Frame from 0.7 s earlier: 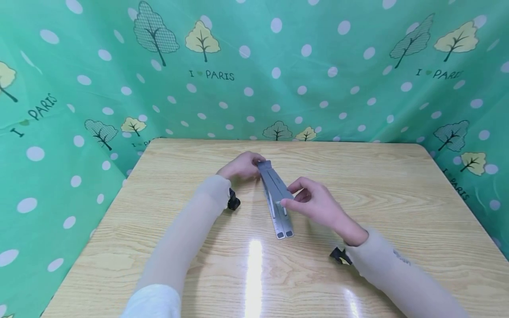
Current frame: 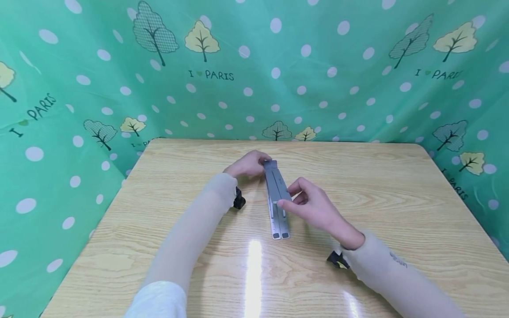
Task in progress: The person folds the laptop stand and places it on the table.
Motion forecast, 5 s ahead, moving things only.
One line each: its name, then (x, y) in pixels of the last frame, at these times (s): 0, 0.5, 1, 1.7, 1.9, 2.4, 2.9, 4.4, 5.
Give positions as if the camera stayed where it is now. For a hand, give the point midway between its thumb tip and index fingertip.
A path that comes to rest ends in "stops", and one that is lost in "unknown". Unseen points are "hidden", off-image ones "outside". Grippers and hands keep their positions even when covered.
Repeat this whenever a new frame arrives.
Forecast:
left hand: (264, 166) (266, 166) (266, 165) (258, 173) (259, 179) (263, 192) (266, 196) stops
right hand: (281, 199) (281, 199) (282, 199) (301, 181) (298, 184) (291, 191) (286, 191) (284, 197) (284, 197)

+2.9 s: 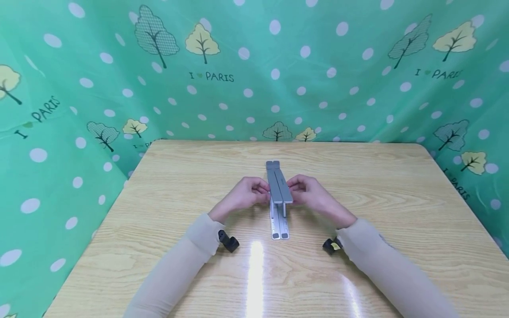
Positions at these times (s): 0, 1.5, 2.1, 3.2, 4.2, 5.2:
right hand: (286, 191) (284, 197) (284, 197) (283, 203) stops

